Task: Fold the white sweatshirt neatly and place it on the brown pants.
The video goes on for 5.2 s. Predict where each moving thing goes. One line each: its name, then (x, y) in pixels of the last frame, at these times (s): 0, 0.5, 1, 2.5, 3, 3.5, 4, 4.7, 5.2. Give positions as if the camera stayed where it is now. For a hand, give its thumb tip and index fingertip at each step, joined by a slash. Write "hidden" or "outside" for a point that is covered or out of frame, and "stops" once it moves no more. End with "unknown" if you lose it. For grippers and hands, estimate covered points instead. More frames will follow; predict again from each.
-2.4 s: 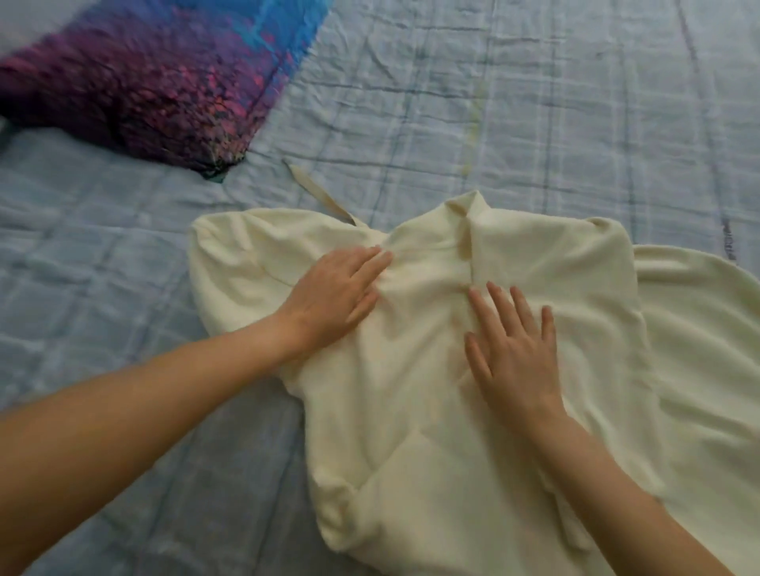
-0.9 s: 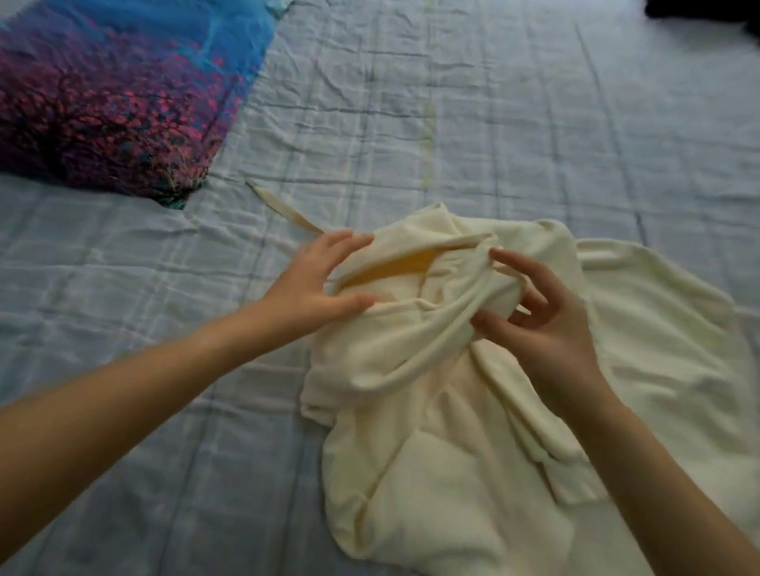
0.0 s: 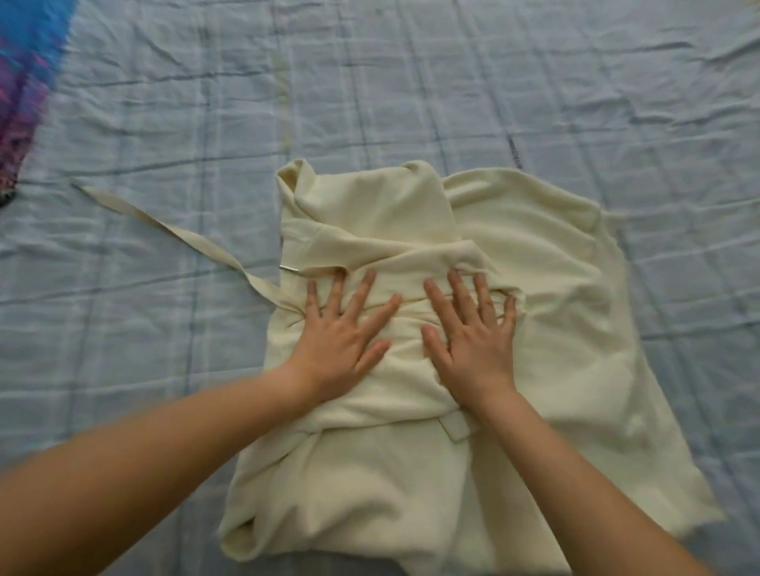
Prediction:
white hooded sweatshirt: (463, 374) (455, 375) (439, 358) (410, 338) (395, 349) (446, 370) (443, 366) (437, 340) (433, 359)
left hand: (388, 338)/(393, 294) (359, 319)/(374, 283) (319, 233)/(336, 199) (185, 255)/(189, 250) (246, 248)/(245, 218) (311, 309)/(321, 300) (328, 218)/(338, 201) (277, 269)/(283, 240) (288, 295)/(303, 242)
right hand: (425, 328)/(430, 286) (403, 320)/(404, 281) (409, 242)/(410, 195) (277, 304)/(278, 266) (238, 271)/(249, 238) (463, 266)/(463, 288) (466, 216)/(466, 197) (269, 360)/(279, 312) (275, 433)/(270, 376)

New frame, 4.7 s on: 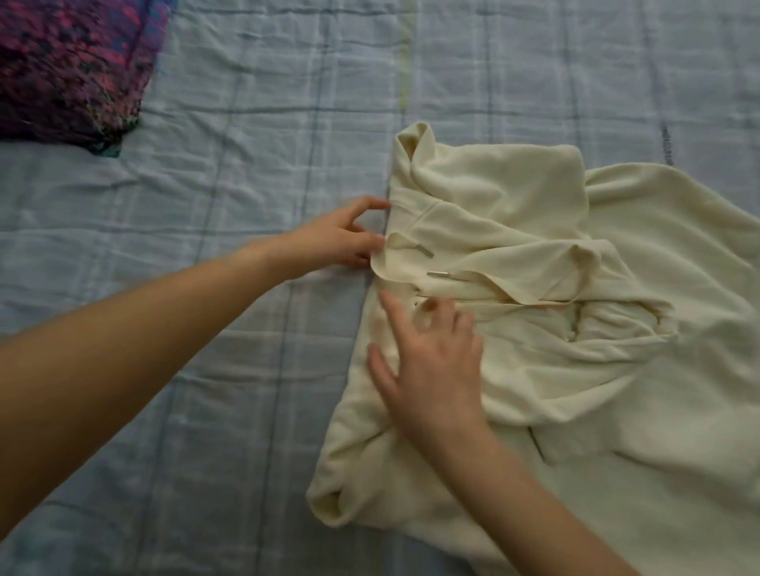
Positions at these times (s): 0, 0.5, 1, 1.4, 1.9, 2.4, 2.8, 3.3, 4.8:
white hooded sweatshirt: (558, 356) (551, 377) (651, 418) (744, 420) (696, 420) (690, 410) (723, 399) (659, 381) (710, 399)
left hand: (387, 243)/(394, 213) (395, 274)/(418, 218) (504, 236)/(528, 171) outside outside (713, 316)/(688, 262) (734, 256)/(714, 211) (656, 219)/(650, 180) (672, 329)/(632, 242)
right hand: (375, 341)/(388, 292) (364, 409)/(365, 352) (532, 450)/(532, 359) outside outside (698, 349)/(731, 313) outside (679, 238)/(689, 201) outside

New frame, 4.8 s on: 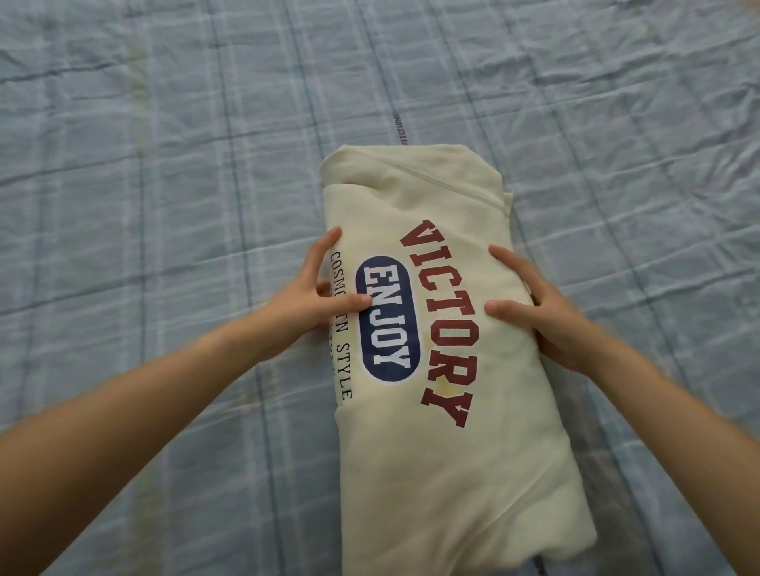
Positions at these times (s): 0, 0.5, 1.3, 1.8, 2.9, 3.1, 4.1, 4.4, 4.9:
white hooded sweatshirt: (439, 356) (439, 360) (438, 353) (441, 306) (453, 382) (455, 404) (448, 411) (450, 405) (449, 416)
left hand: (375, 303)/(344, 230) (380, 246)/(358, 202) (379, 218)/(354, 176) (375, 157)/(363, 77) (386, 391)/(410, 318) (395, 492)/(415, 442) (402, 348)/(388, 305) (394, 328)/(393, 281) (391, 421)/(363, 294)
right hand: (481, 308)/(488, 249) (471, 274)/(487, 227) (465, 219)/(490, 168) (485, 122)/(501, 86) (514, 374)/(518, 351) (533, 429)/(537, 412) (434, 382)/(453, 315) (465, 350)/(476, 284) (496, 384)/(546, 310)

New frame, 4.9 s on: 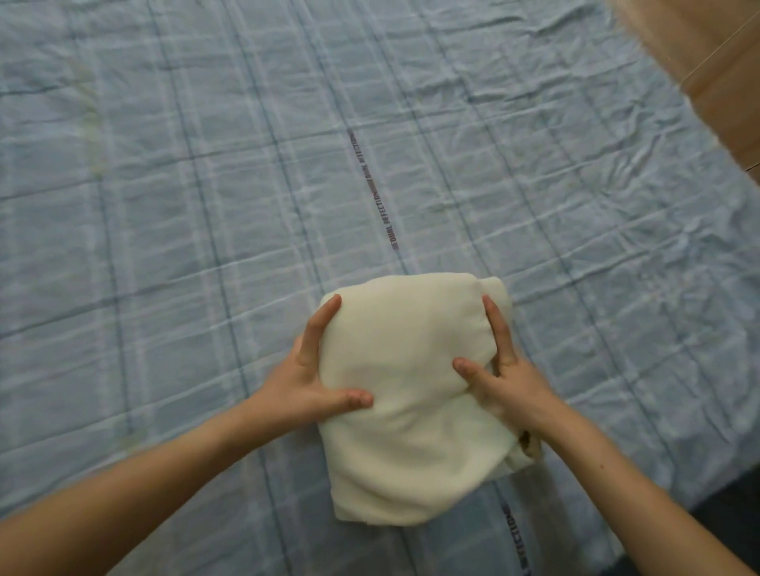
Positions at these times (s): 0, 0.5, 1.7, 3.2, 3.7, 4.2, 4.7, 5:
white hooded sweatshirt: (422, 392) (495, 334) hidden outside outside outside outside outside
left hand: (374, 401)/(340, 296) (413, 295)/(372, 125) unknown
right hand: (458, 361)/(492, 296) (593, 289)/(641, 180) unknown

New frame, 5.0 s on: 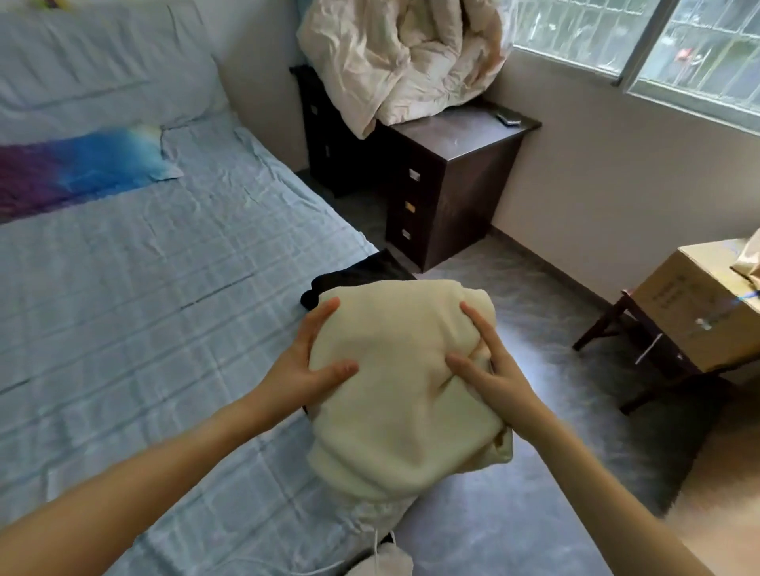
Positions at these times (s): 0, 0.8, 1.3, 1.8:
white hooded sweatshirt: (406, 386) (425, 339) (419, 332) (416, 338)
left hand: (358, 362)/(337, 295) (399, 341)/(370, 318) (393, 338)/(368, 313) (392, 340)/(373, 313)
right hand: (446, 351)/(463, 301) (436, 322)/(431, 294) (433, 315)/(430, 292) (428, 313)/(427, 290)

